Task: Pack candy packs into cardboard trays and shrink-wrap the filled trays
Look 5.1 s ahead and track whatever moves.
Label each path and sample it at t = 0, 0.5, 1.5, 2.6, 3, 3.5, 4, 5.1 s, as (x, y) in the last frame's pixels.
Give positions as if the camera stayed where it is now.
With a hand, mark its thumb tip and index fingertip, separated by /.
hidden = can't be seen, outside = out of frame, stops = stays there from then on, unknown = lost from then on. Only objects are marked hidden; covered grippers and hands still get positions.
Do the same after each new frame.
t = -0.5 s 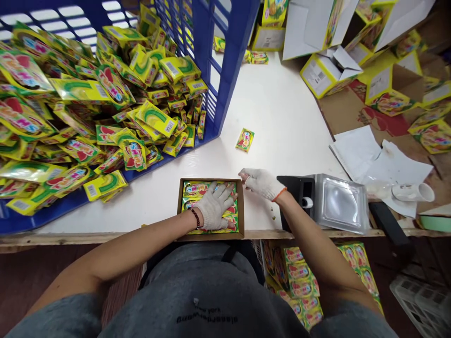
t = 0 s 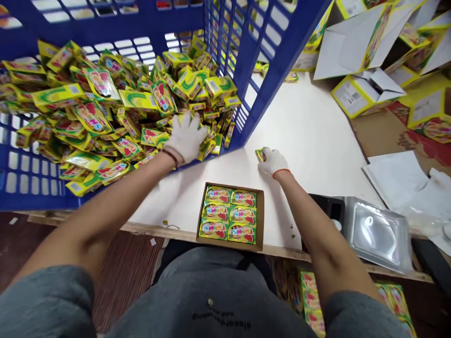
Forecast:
yellow-green candy pack: (261, 155) (214, 225) (212, 232) stops
yellow-green candy pack: (169, 155) (169, 155) (169, 155) (169, 156) (179, 166) (216, 192) hidden (243, 216)
yellow-green candy pack: hidden hidden hidden hidden hidden (199, 182) (210, 187) (243, 198)
right hand: (260, 165)/(264, 153) (223, 236)/(212, 228) (231, 206)/(227, 203) (231, 200)/(226, 196) (220, 205)/(217, 198) (216, 194)/(216, 186) unknown

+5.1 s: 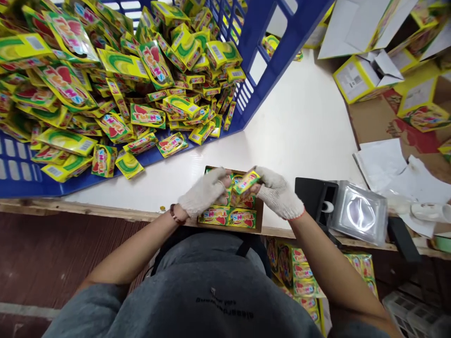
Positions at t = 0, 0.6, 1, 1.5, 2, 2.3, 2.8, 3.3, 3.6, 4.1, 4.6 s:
yellow-green candy pack: (172, 144) (182, 150) (237, 173) (243, 180) (241, 181) (243, 182) (239, 181) hidden hidden hidden hidden
yellow-green candy pack: (202, 132) (202, 132) (202, 132) (202, 132) (203, 130) (199, 135) (218, 158) (225, 165) (222, 164) (223, 168) (218, 208)
left hand: (229, 179)/(228, 174) (187, 161)/(174, 153) (231, 182)/(222, 174) (229, 208)/(229, 201) (203, 145)/(196, 135) (196, 142)/(192, 145) (210, 161)/(206, 162) (217, 167)/(214, 168) (215, 167)/(212, 169) (214, 168)/(210, 166) (207, 191)/(206, 182)
right hand: (250, 186)/(243, 183) (244, 199)/(240, 194) (246, 175)/(241, 171) (257, 182)/(250, 179) (252, 183)/(248, 181) (252, 183)/(246, 180) (245, 184)/(243, 180) (242, 186)/(236, 178) (247, 189)/(242, 183) (244, 194)/(236, 181) (227, 202)/(219, 197)

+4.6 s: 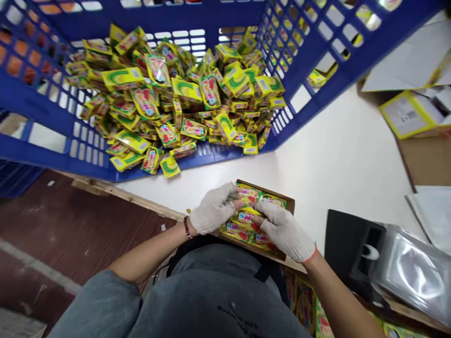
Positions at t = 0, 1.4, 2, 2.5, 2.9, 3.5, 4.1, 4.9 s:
yellow-green candy pack: (247, 217) (239, 227) (239, 227) (239, 227) (239, 227) (239, 227) (239, 227) hidden
yellow-green candy pack: (152, 160) hidden (239, 206) (241, 207) (241, 207) (241, 207) (241, 207) hidden
yellow-green candy pack: (170, 166) (170, 166) (220, 160) (246, 175) (250, 188) (243, 189) stops
yellow-green candy pack: (225, 127) (225, 127) (225, 127) (225, 127) (225, 127) (224, 115) (238, 163) (246, 209)
left hand: (239, 198)/(238, 190) (239, 192)/(239, 186) (220, 173)/(211, 158) (250, 183)/(245, 175) (241, 178)/(239, 164) (228, 128)/(227, 122) (243, 167)/(230, 154) (248, 218)/(249, 217)

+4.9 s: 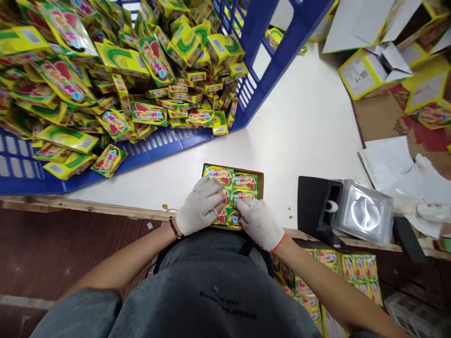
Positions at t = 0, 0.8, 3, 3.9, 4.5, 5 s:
yellow-green candy pack: hidden hidden hidden (252, 173) (244, 178) (235, 186)
left hand: (225, 205)/(227, 204) (178, 130)/(168, 122) unknown
right hand: (240, 213)/(237, 210) (237, 203)/(236, 202) (248, 201)/(240, 198) (259, 177)/(260, 161) (255, 178)/(252, 172) (234, 176)/(233, 170)

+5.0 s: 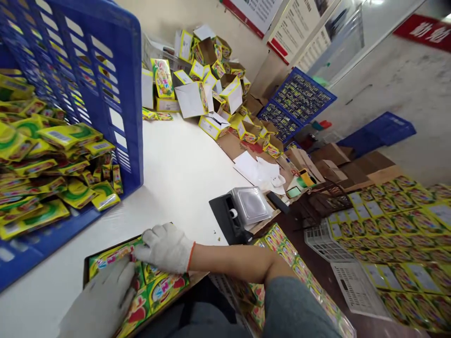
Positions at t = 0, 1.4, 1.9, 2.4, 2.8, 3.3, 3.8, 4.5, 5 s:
yellow-green candy pack: (149, 266) (159, 250) (161, 250) (158, 250) (161, 250) (162, 245) (156, 247) hidden hidden
yellow-green candy pack: (105, 195) (105, 195) (105, 195) (105, 195) (105, 195) (105, 195) (105, 202) (136, 274) (126, 337)
left hand: (127, 281)/(136, 268) (135, 300)/(136, 289) (134, 301)/(136, 289) (140, 290)/(138, 277) (156, 286)/(152, 261) (159, 288)/(157, 257) (117, 227)/(120, 223) (94, 288)/(109, 278) outside
right hand: (138, 259)/(138, 250) (163, 245)/(161, 245) (163, 245)/(158, 243) (164, 242)/(161, 240) (167, 248)/(164, 243) (175, 249)/(171, 245) (168, 270)/(160, 250) (141, 273)/(132, 259) (137, 327)/(129, 313)

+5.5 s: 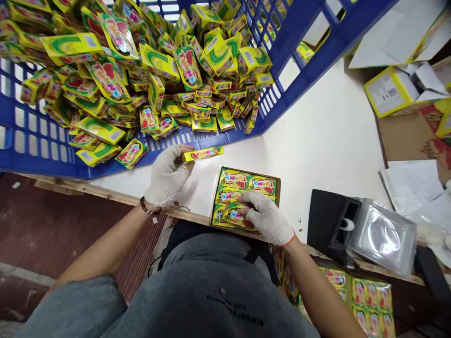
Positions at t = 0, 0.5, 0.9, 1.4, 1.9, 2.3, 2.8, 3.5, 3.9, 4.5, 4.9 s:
yellow-green candy pack: (204, 154) (225, 181) (254, 176) (224, 197) (231, 197) (231, 197) (231, 197) (231, 197) hidden hidden hidden
yellow-green candy pack: (148, 119) (148, 119) (148, 119) (142, 118) (233, 152) (211, 158) (217, 154) (229, 149) (274, 211) (260, 203) hidden
left hand: (192, 162)/(192, 154) (215, 187)/(214, 185) (223, 192)/(235, 181) (160, 123)/(142, 118) (228, 183)/(217, 152) (223, 180)/(227, 172) (205, 162)/(208, 155) (228, 163)/(219, 146) (232, 221)/(238, 202) (225, 225)/(236, 216) (216, 207)/(221, 181)
right hand: (241, 208)/(234, 204) (247, 192)/(242, 185) (268, 165)/(246, 163) (221, 193)/(218, 189) (234, 157)/(229, 142) (233, 175)/(228, 170) (230, 184)/(232, 161) (250, 167)/(247, 153) (281, 209)/(264, 203) (256, 209)/(253, 211) (250, 211)/(246, 196)

